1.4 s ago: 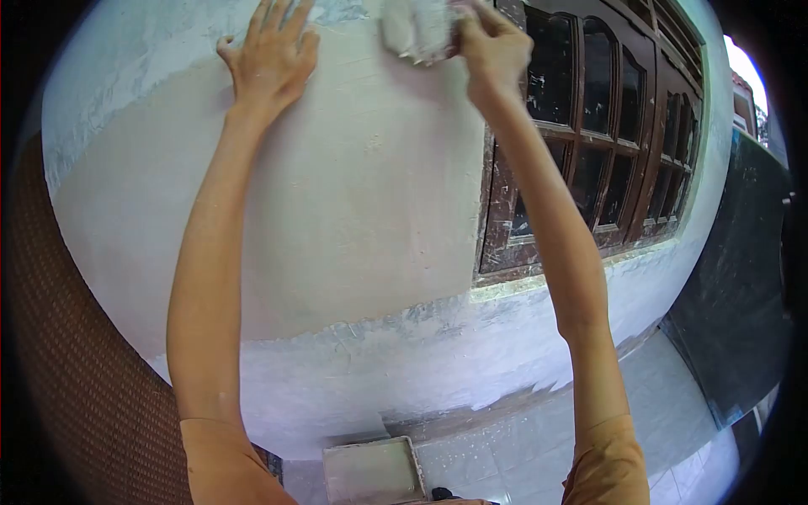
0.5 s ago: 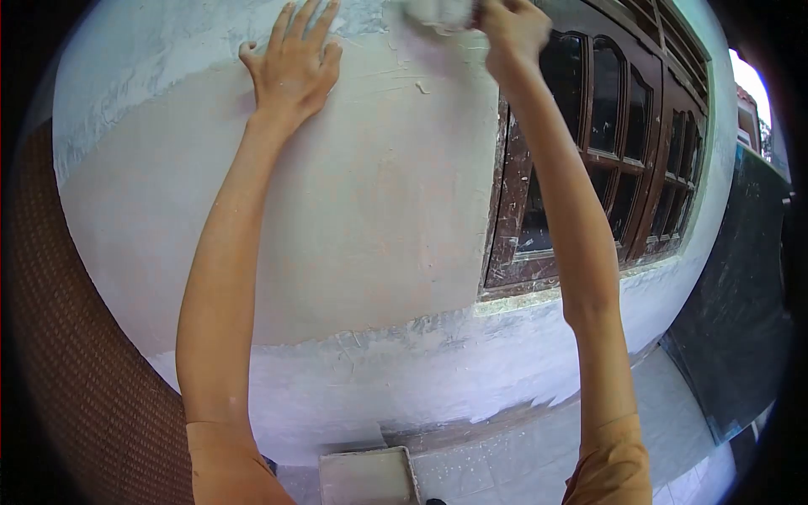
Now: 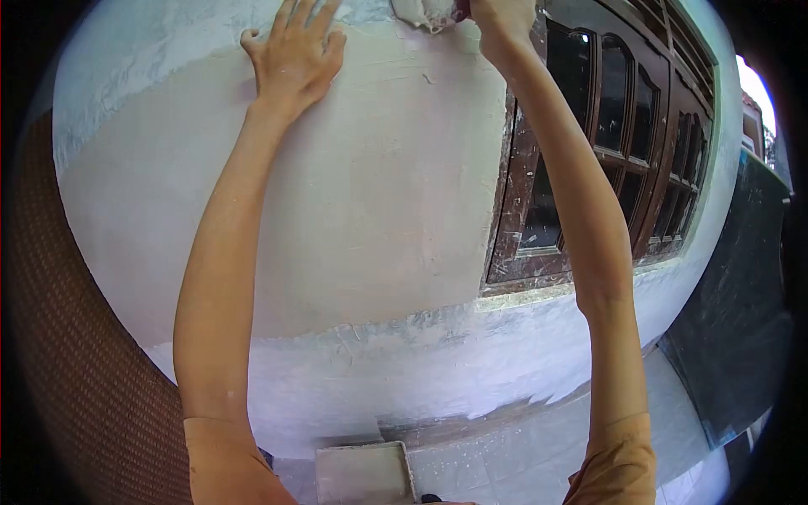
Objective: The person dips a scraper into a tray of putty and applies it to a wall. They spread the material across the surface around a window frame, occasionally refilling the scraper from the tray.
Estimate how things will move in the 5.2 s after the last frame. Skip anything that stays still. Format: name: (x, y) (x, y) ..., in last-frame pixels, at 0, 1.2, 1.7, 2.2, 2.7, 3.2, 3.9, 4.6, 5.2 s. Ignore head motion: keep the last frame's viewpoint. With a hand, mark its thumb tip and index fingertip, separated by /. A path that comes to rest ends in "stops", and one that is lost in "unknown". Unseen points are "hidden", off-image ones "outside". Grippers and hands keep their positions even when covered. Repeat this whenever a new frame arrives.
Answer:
putty-covered red scraper: (429, 11) (359, 342) (349, 478) (344, 498) (339, 501) outside (354, 493) (316, 423) (375, 138)
left hand: (331, 41)/outside (244, 367)/(231, 340) outside outside outside outside outside (264, 425)/(265, 407) unknown
right hand: outside (377, 326)/(377, 308) (351, 475)/(356, 469) (348, 496)/(346, 489) (344, 502)/(338, 497) outside/(331, 501) (356, 487)/(351, 485) (326, 431)/(328, 418) (410, 137)/(392, 141)

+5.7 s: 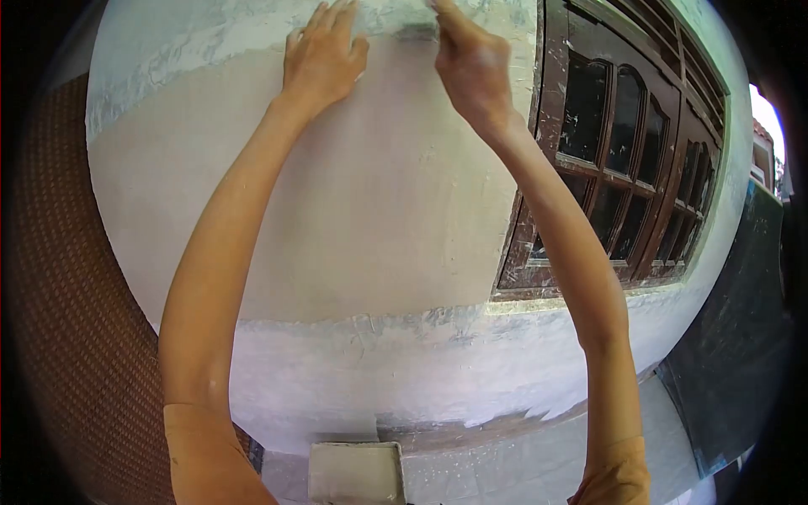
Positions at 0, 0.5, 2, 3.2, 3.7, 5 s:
putty-covered red scraper: (429, 13) (411, 26) (441, 8) (489, 25) (440, 39) (496, 19)
left hand: (356, 41)/(347, 3) (342, 34)/outside (339, 42)/(335, 3) unknown
right hand: (446, 24)/outside (400, 49)/(390, 25) outside (504, 9)/outside (480, 25)/(485, 15) (498, 6)/outside

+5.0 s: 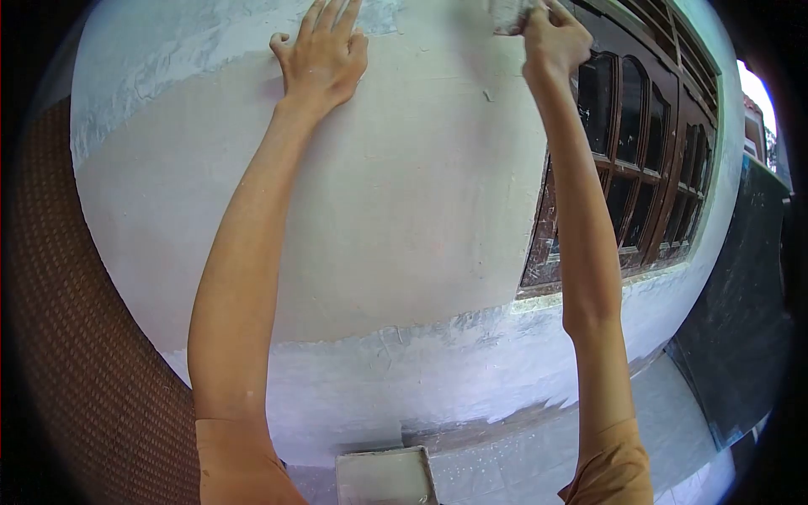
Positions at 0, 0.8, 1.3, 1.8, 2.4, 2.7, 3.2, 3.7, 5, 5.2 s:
putty-covered red scraper: (513, 15) (439, 33) (450, 12) (526, 14) (455, 37) (547, 48) (526, 50) (507, 48) (521, 23) (503, 25)
right hand: (515, 2)/outside (479, 14)/outside outside (556, 10)/(559, 1) (500, 29)/(504, 20) (569, 49)/(571, 39) (553, 54)/(554, 41) (540, 49)/(543, 37) (545, 18)/(545, 13) (536, 19)/(537, 14)

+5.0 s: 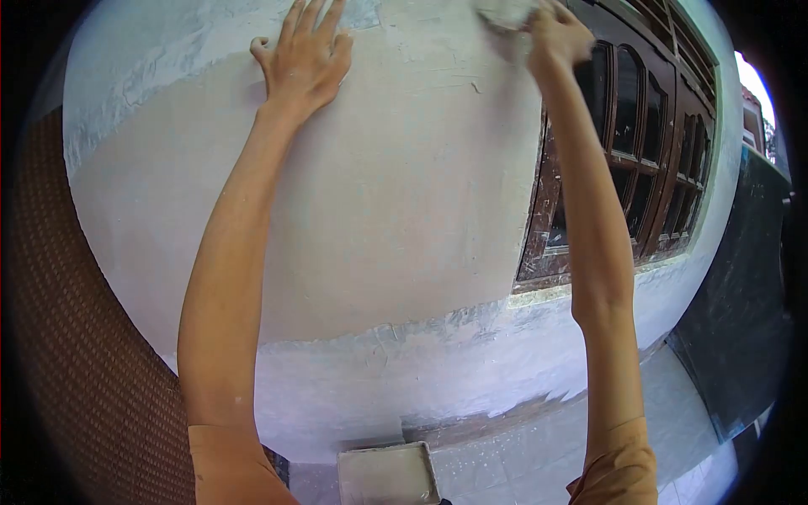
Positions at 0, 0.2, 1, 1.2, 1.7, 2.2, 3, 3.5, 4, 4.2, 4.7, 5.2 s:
putty-covered red scraper: (511, 13) (492, 15) (522, 28) (536, 33) (574, 53) (572, 59) (537, 42) (578, 89) (419, 383) (419, 450) (394, 501) (385, 502)
right hand: (535, 7)/(535, 2) (526, 8)/(527, 3) (547, 30)/(547, 25) (564, 36)/(564, 28) (597, 63)/(596, 55) (588, 63)/(594, 57) (564, 44)/(566, 38) (601, 94)/(607, 90) (435, 376)/(436, 366) (428, 443)/(429, 437) (400, 496)/(395, 492) (389, 498)/(384, 496)

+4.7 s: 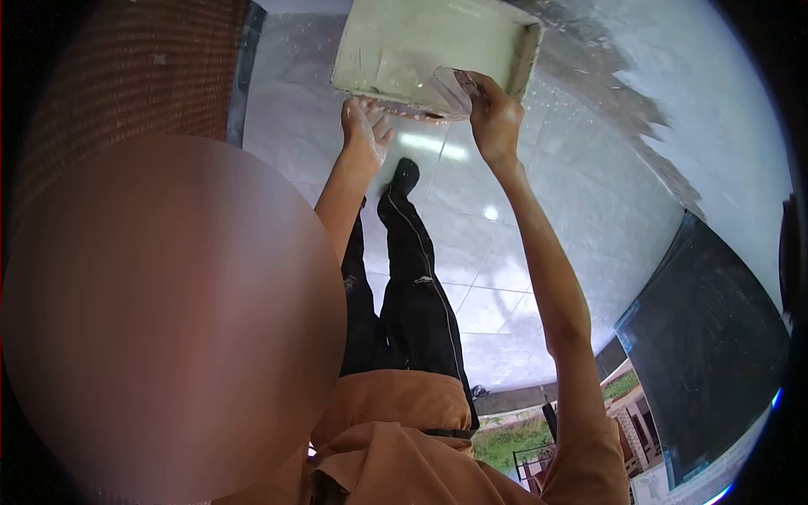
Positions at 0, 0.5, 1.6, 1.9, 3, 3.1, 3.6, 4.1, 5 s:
putty-covered red scraper: (454, 90) (424, 84) (449, 73) (533, 25) hidden hidden hidden hidden hidden
left hand: (350, 92)/(357, 98) (352, 99)/(375, 99) (341, 105)/(357, 104) outside unknown
right hand: (474, 87)/(467, 73) (438, 79)/(428, 70) (470, 65)/(460, 60) (576, 52)/(563, 27) unknown

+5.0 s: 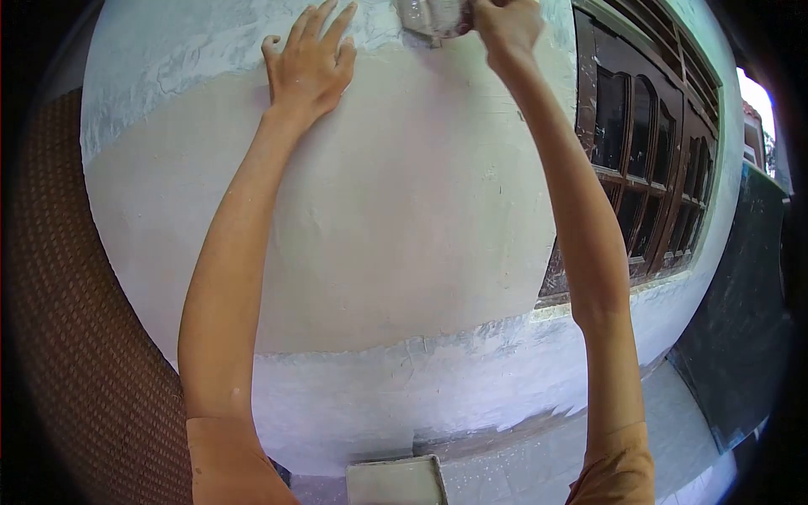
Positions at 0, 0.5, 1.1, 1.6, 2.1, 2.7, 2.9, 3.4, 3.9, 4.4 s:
putty-covered red scraper: (436, 16) (477, 20) (430, 34) (496, 46) (464, 48) (519, 42) (439, 25) (456, 25) (521, 42) (538, 55)
right hand: outside outside (478, 4)/(480, 0) (525, 32)/(523, 25) (504, 30)/(500, 21) (533, 35)/(536, 27) (472, 5)/(474, 2) (494, 8)/(498, 4) (546, 39)/(547, 33) (562, 55)/(564, 47)

